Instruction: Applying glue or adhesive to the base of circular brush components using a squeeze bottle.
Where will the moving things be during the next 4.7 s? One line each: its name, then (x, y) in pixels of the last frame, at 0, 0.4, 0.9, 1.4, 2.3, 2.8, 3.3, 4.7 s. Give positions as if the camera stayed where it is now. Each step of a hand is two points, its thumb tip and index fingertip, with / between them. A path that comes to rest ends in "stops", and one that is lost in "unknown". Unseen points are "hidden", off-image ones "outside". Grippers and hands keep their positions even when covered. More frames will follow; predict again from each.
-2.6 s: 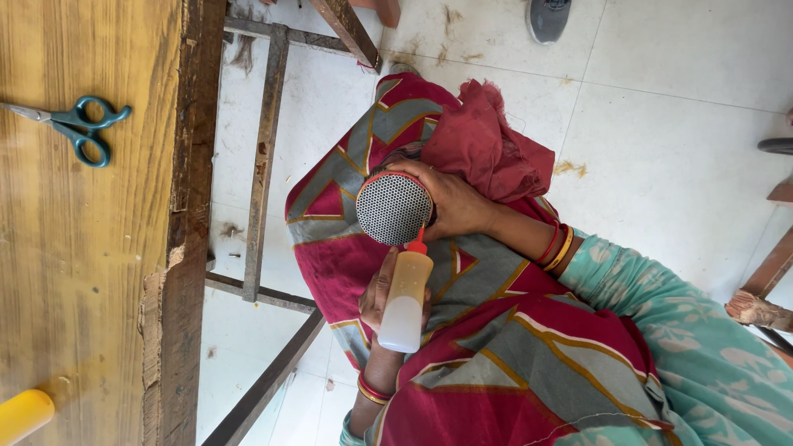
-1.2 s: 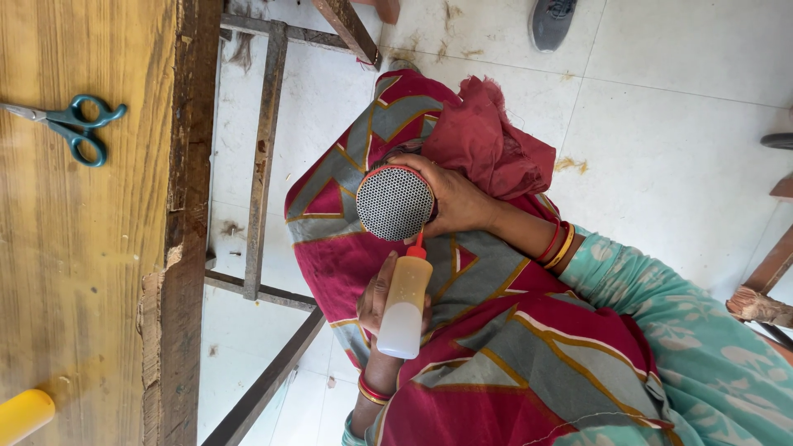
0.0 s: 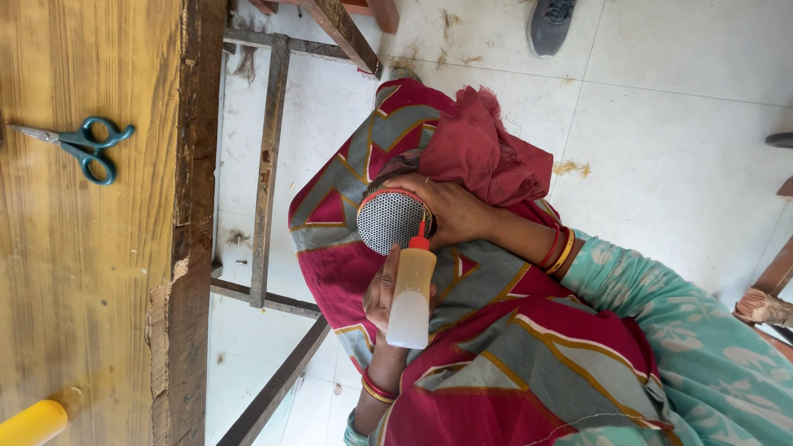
translucent glue squeeze bottle with red nozzle: (411, 295) (413, 296) (410, 297) (410, 299) (409, 304) (408, 307) stops
left hand: (434, 278)/(397, 253) (432, 278)/(400, 255) (431, 279)/(396, 254) (430, 282)/(394, 255) (429, 285)/(394, 258) (430, 289)/(394, 260) stops
right hand: (414, 255)/(388, 182) (414, 258)/(389, 182) (414, 257)/(389, 180) (415, 258)/(389, 179) (414, 255)/(390, 175) (413, 253)/(391, 173) (411, 253)/(391, 172) (412, 249)/(394, 166)

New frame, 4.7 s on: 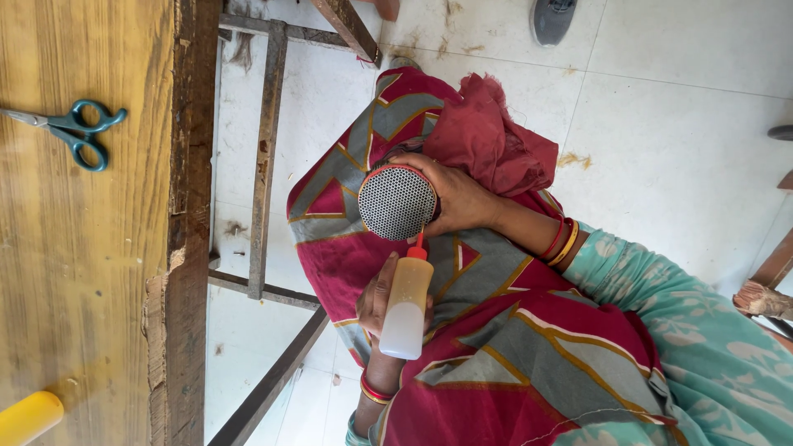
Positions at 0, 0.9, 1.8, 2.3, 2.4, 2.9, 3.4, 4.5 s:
translucent glue squeeze bottle with red nozzle: (406, 305) (406, 307) (397, 306) (407, 285) (410, 284) (410, 286) stops
left hand: (428, 286)/(392, 257) (428, 289)/(394, 262) (421, 290)/(390, 258) (430, 269)/(388, 238) (433, 268)/(391, 236) (431, 270)/(393, 241) (429, 269)/(394, 242) (429, 277)/(392, 246)
right hand: (413, 242)/(395, 157) (412, 242)/(395, 155) (411, 242)/(394, 156) (417, 245)/(389, 173) (416, 246)/(389, 173) (417, 247)/(389, 171) stops

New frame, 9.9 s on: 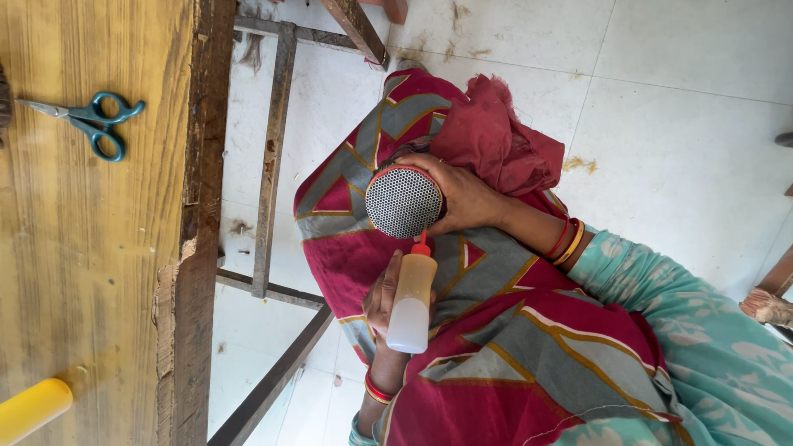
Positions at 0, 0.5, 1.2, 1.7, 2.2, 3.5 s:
translucent glue squeeze bottle with red nozzle: (411, 300) (410, 302) (410, 305) (340, 271) (348, 247) (398, 306)
round banded bundle of brush heads: (403, 201) (403, 201) (405, 198) (427, 145) (420, 115) (402, 226)
dark red cloth rag: (497, 142) (497, 142) (497, 142) (497, 142) (393, 196) (479, 156)
left hand: (432, 284)/(399, 259) (432, 286)/(398, 261) (432, 288)/(397, 261) (341, 274)/(362, 247) (336, 245)/(371, 231) (425, 292)/(387, 257)
right hand: (422, 241)/(401, 159) (420, 241)/(402, 157) (421, 240)/(404, 156) (423, 204)/(435, 116) (424, 165)/(431, 104) (422, 264)/(396, 186)

